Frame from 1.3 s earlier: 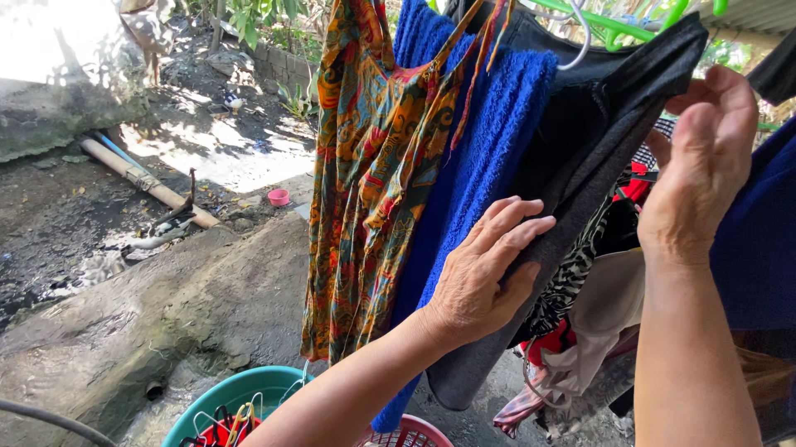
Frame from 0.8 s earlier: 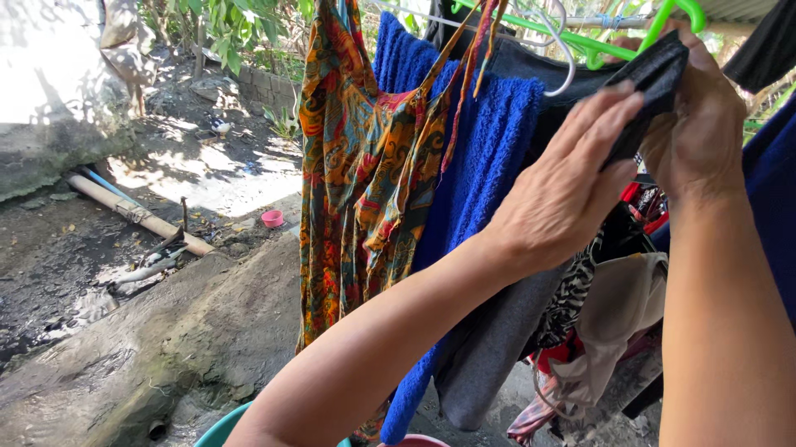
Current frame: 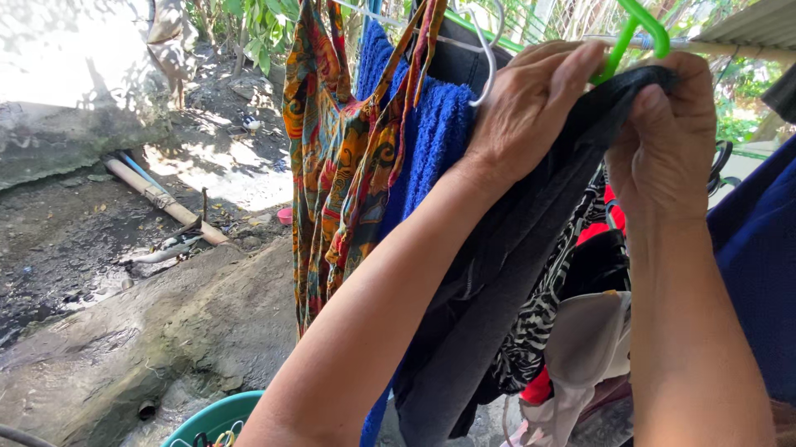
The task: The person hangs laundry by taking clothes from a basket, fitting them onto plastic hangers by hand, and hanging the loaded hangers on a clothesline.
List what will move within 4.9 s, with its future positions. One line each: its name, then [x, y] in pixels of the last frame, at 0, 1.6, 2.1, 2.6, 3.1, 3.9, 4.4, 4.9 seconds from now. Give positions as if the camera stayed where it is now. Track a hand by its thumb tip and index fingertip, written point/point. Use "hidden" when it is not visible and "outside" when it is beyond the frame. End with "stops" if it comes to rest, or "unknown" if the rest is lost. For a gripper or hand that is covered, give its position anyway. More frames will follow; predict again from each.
dark gray shorts: [522, 248] [539, 234] [536, 234] [550, 241] [542, 250] [539, 261] [556, 252] [607, 266]
green plastic hanger: [585, 31] [528, 26] [493, 37] [509, 44] [511, 43] [525, 39] hidden hidden
left hand: [594, 61]/[599, 54] [605, 38]/[566, 35] [575, 46]/[578, 5] [583, 56]/[572, 29] [582, 81]/[572, 56] [584, 75]/[578, 63] [534, 85]/[532, 75] [550, 104]/[523, 61]
right hand: [646, 101]/[653, 90] [602, 5]/outside [613, 23]/[630, 19] [610, 16]/[625, 25] [620, 59]/[630, 40] [596, 36]/[621, 17] unknown

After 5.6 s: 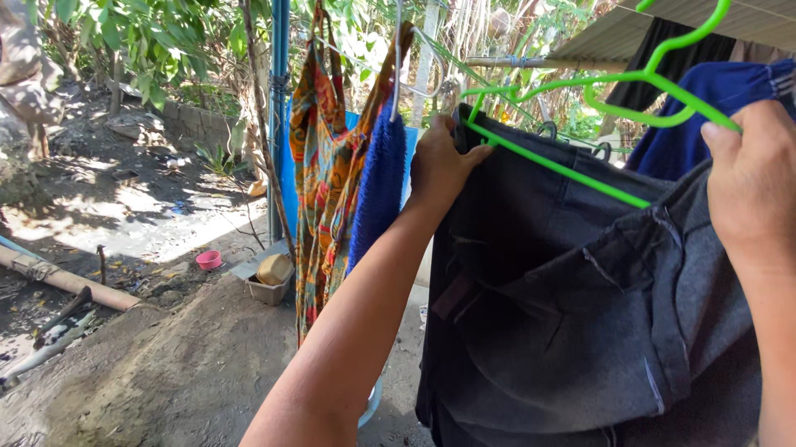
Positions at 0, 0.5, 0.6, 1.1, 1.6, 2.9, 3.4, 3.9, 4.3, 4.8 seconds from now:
dark gray shorts: [591, 304] [606, 341] [610, 348] [601, 338] [594, 337] [603, 335] [596, 317] [601, 281] [579, 241] [576, 308]
green plastic hanger: [622, 112] [653, 178] [645, 190] [607, 184] [601, 190] [641, 179] [624, 156] [619, 107] [617, 35] [577, 50]
left hand: [481, 148]/[450, 129] [454, 146]/[461, 156] [461, 139]/[459, 147] [522, 126]/[515, 122] [517, 152]/[521, 147] [528, 151]/[523, 144] [506, 131]/[507, 127] [474, 91]/[458, 65] [474, 126]/[441, 101] [513, 226]/[497, 195]
right hand: [713, 145]/[724, 141] [750, 217]/[759, 226] [746, 225]/[756, 235] [689, 198]/[723, 224] [688, 205]/[718, 218] [738, 191]/[756, 206] [713, 162]/[736, 172] [699, 106]/[726, 126] [708, 55]/[728, 61] [649, 93]/[664, 98]

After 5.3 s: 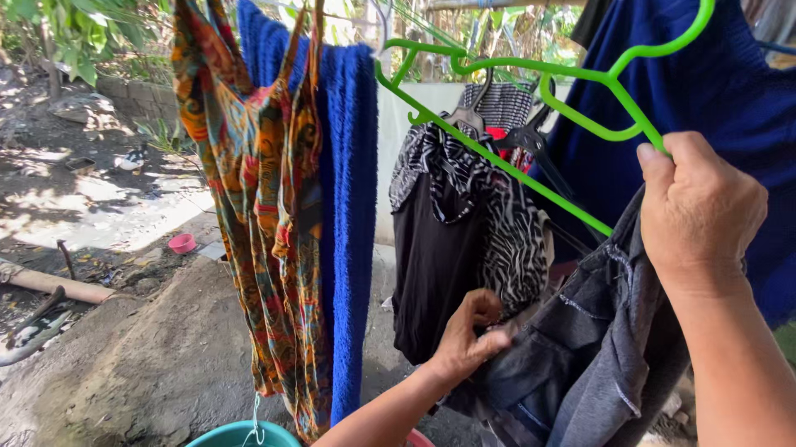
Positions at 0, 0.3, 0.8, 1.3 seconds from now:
dark gray shorts: [585, 354] [550, 379] [520, 440] outside
green plastic hanger: [572, 109] [552, 177] [571, 264] [583, 310]
left hand: [508, 336]/[494, 299] [465, 388]/[464, 367] [420, 397]/[413, 379] [384, 395]/[379, 383]
right hand: [643, 149]/[658, 157] [615, 216]/[628, 225] [625, 309]/[632, 318] [634, 355]/[638, 369]

